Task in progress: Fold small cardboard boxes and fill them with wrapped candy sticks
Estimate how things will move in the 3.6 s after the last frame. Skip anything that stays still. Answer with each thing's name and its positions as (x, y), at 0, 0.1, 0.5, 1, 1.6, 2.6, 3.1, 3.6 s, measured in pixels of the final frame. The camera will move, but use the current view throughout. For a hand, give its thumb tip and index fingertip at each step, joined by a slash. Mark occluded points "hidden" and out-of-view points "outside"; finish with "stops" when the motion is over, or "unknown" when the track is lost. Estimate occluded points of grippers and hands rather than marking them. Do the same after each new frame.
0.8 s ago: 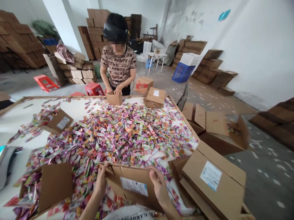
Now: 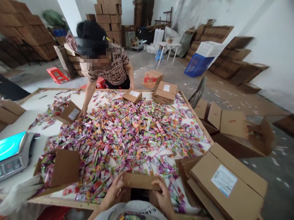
small cardboard box with white label: (139, 185) (140, 185) (141, 186) (143, 185) (69, 205) (65, 206) (97, 169) (104, 153)
right hand: (152, 188)/(151, 182) (152, 187)/(152, 188) (155, 182)/(154, 177) unknown

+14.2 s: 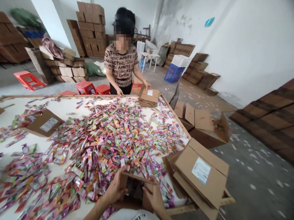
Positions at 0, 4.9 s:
small cardboard box with white label: (136, 189) (88, 158)
left hand: (124, 190)/(124, 169) (75, 172)/(83, 166)
right hand: (146, 187)/(147, 179) (65, 157)/(67, 160)

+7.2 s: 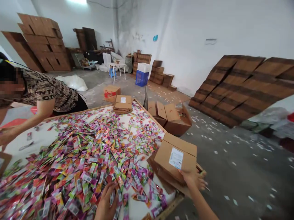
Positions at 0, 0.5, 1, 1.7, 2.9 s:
small cardboard box with white label: hidden (178, 152) (117, 197) (120, 212) (119, 215)
left hand: (116, 193)/(118, 184) (111, 196)/(111, 185) (92, 187)/(88, 181) (95, 214)/(96, 194) outside/(103, 208)

